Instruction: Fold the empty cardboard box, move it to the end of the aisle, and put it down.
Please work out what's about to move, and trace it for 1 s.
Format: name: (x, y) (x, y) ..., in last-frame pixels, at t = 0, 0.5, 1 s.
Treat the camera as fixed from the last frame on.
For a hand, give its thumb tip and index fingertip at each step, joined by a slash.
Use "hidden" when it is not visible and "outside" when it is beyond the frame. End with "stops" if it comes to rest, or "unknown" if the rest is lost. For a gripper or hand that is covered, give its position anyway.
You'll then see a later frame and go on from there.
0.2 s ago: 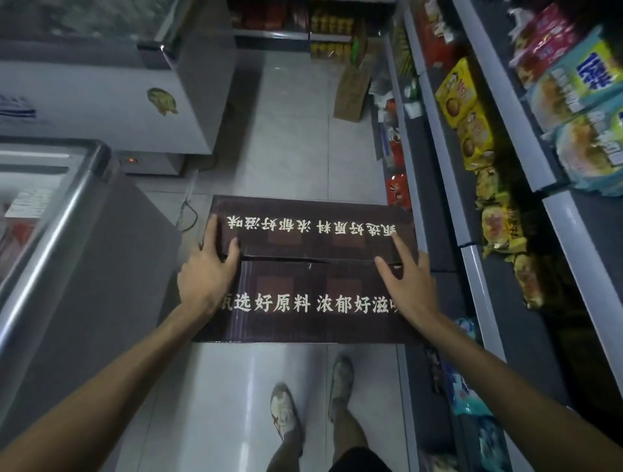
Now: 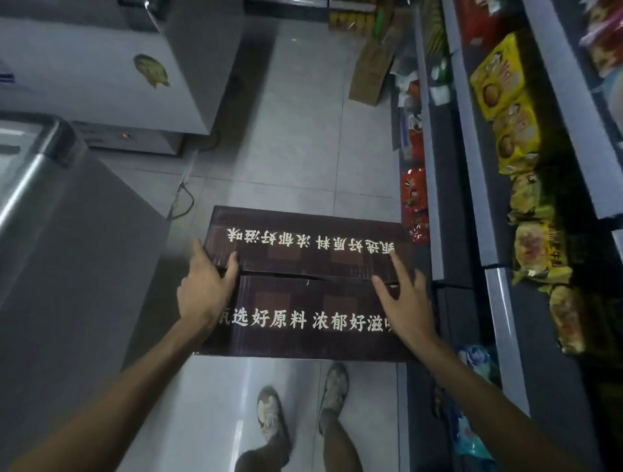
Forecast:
dark brown cardboard box with white lettering: (307, 282) (304, 294) (297, 306)
left hand: (235, 253)/(208, 246) (261, 279)/(244, 274) (260, 296)/(246, 292)
right hand: (375, 276)/(394, 249) (342, 294)/(354, 279) (329, 306)/(341, 294)

